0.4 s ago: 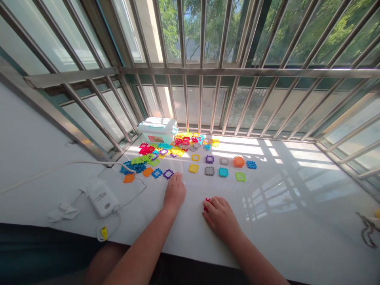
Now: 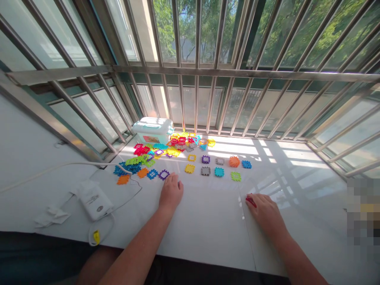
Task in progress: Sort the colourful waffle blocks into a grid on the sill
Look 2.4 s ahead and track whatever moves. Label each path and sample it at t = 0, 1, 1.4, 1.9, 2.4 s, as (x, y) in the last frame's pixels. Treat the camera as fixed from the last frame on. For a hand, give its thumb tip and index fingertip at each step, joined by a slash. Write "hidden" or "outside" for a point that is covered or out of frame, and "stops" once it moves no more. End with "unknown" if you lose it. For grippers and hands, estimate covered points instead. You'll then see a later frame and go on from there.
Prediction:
red square waffle block: (251, 201) (250, 180) stops
right hand: (249, 201)/(248, 198) (249, 192)/(246, 186) (247, 190)/(245, 187) (209, 154)/(211, 154) (203, 147)/(207, 148)

